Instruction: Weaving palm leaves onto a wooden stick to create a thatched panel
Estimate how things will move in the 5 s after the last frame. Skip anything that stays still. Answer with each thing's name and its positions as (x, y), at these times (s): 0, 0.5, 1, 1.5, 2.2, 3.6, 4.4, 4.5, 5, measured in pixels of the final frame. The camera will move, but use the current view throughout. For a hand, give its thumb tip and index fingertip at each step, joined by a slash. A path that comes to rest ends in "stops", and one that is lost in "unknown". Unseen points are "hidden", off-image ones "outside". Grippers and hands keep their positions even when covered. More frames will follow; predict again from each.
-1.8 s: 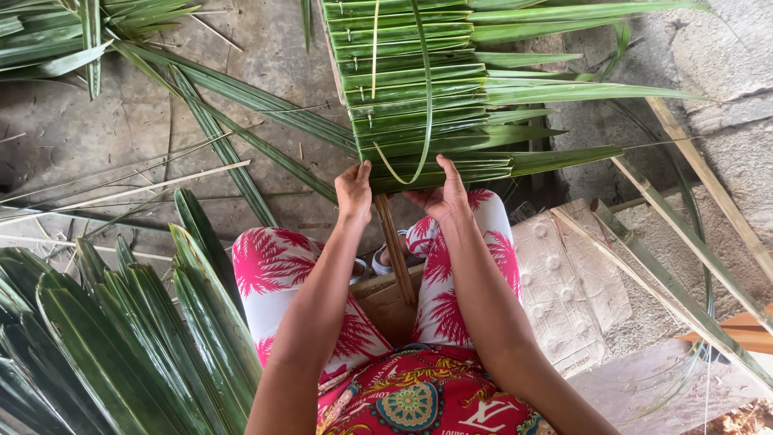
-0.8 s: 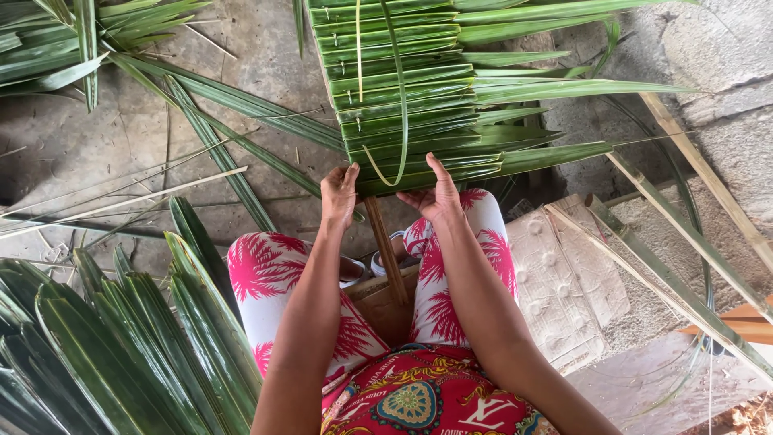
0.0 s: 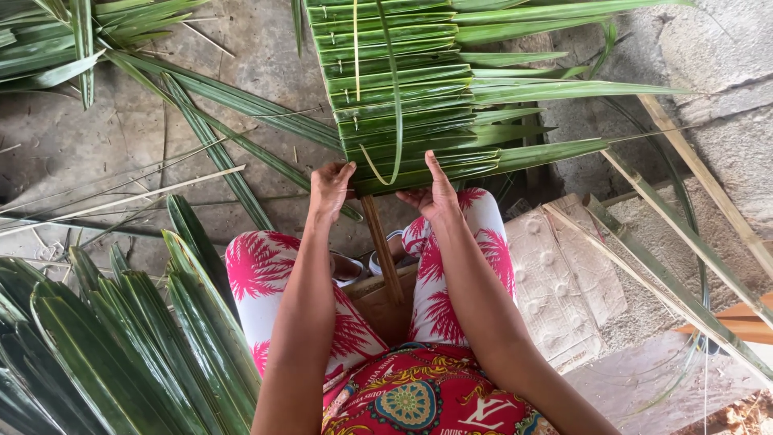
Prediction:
left hand: (354, 161)/(352, 167) (353, 160)/(349, 167) (354, 164)/(351, 170) (358, 162)/(354, 169) (353, 162)/(353, 166) (353, 166)/(355, 159) (362, 186)/(359, 175) stops
right hand: (432, 150)/(419, 172) (417, 166)/(419, 179) (417, 173)/(423, 183) (419, 169)/(422, 183) (424, 156)/(424, 175) (426, 159)/(433, 172) (425, 147)/(426, 161) (425, 146)/(427, 161) (426, 148)/(433, 164)

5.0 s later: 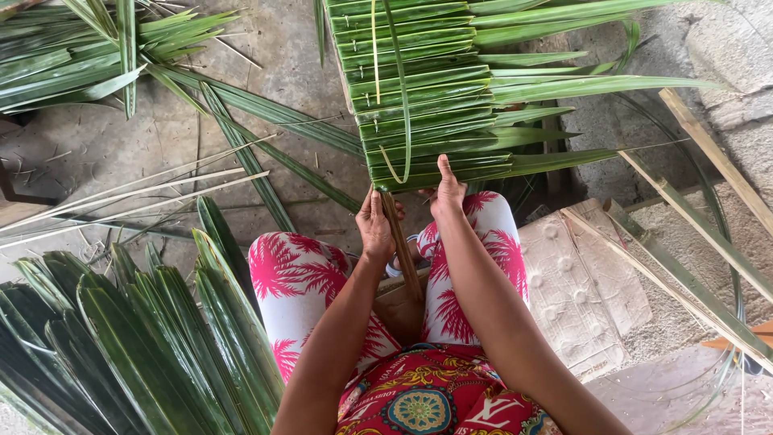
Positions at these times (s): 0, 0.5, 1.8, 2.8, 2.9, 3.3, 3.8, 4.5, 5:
left hand: (375, 191)/(374, 181) (374, 189)/(373, 180) (384, 162)/(377, 173) (387, 166)/(383, 165) (387, 166)/(383, 166) (381, 166)/(380, 170) (383, 159)/(384, 165) (368, 147)/(367, 154) (380, 100)/(381, 99)
right hand: (444, 157)/(452, 172) (444, 161)/(454, 177) (443, 156)/(443, 173) (444, 148)/(455, 168) (441, 147)/(454, 167) (442, 144)/(453, 162) (448, 146)/(451, 169) (400, 153)/(417, 174) (402, 157)/(415, 176)

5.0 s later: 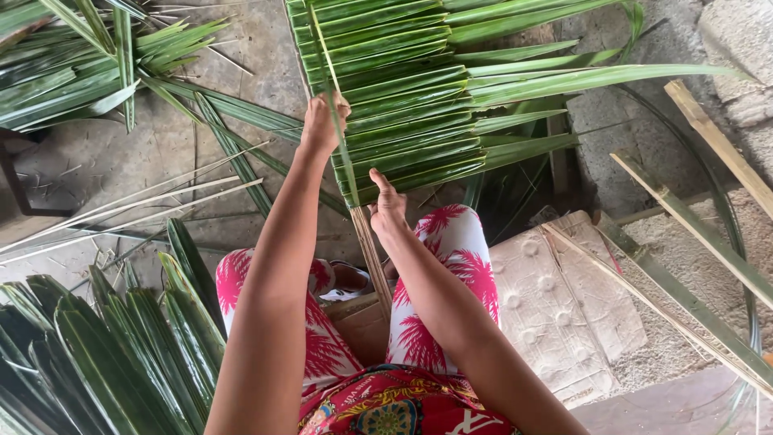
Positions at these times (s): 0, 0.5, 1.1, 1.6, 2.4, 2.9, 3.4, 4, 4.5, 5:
thin green stitching strip: (338, 127) (279, 187) (305, 242) (333, 223) (357, 248) (367, 223) (362, 216) (363, 197) (369, 199) (372, 172)
left hand: (349, 111)/(349, 110) (325, 120)/(326, 121) (352, 166)/(352, 166) (355, 166)/(354, 169) (360, 167)/(347, 160) (359, 192)/(358, 200) (339, 192)/(343, 187) (368, 195)/(370, 193) stops

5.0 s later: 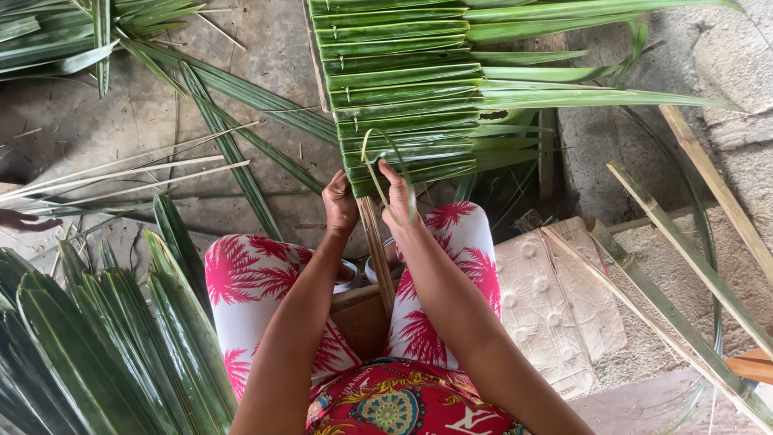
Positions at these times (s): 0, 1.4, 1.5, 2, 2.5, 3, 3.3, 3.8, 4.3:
thatched palm panel on wooden stick: (406, 85) (408, 72) (407, 68) (407, 72) (407, 69) (401, 64) (402, 59) (395, 47) (401, 39)
folded green palm leaf: (443, 172) (449, 170) (446, 167) (445, 166) (445, 163) (443, 162) (440, 163) (446, 160) (448, 156)
thin green stitching strip: (389, 157) (372, 170) (372, 169) (356, 137) (337, 86) (314, 59) (335, 88) (374, 98) (381, 117)
left hand: (366, 180)/(366, 181) (359, 170)/(360, 172) (343, 165)/(345, 166) (263, 147)/(272, 157) outside/(30, 56) (277, 49)/(299, 54) (313, 0)/outside (340, 159)/(378, 164) (378, 280)/(394, 295)
right hand: (377, 156)/(393, 171) (382, 158)/(388, 173) (379, 157)/(390, 174) (375, 154)/(382, 167) (374, 155)/(376, 158) (373, 154)/(375, 156) (374, 153)/(375, 159) (370, 149)/(380, 159) (385, 147)/(397, 155)

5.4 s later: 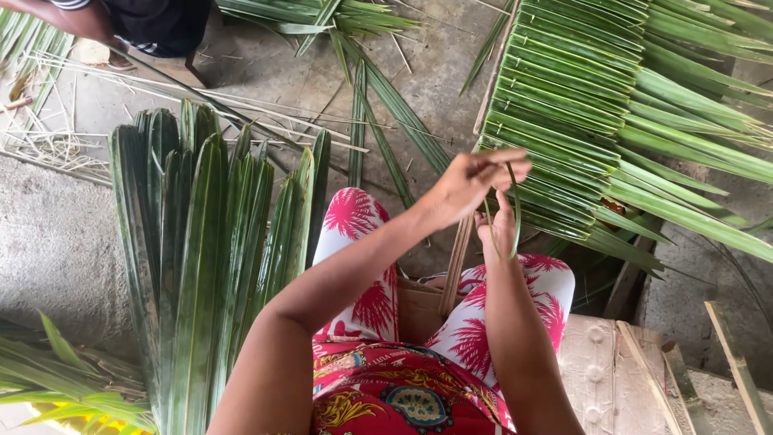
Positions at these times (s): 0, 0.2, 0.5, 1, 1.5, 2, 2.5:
thatched palm panel on wooden stick: (559, 111) (560, 112) (558, 118) (557, 125) (554, 132) stops
thin green stitching strip: (516, 199) (517, 195) (520, 191) (511, 162) (494, 171) (505, 170) (521, 158)
left hand: (502, 173)/(526, 155) (508, 152)/(521, 135) (526, 138)/(529, 138) (510, 151)/(508, 146) (500, 158)/(491, 154) (496, 161)/(496, 158) (468, 202)/(474, 193)

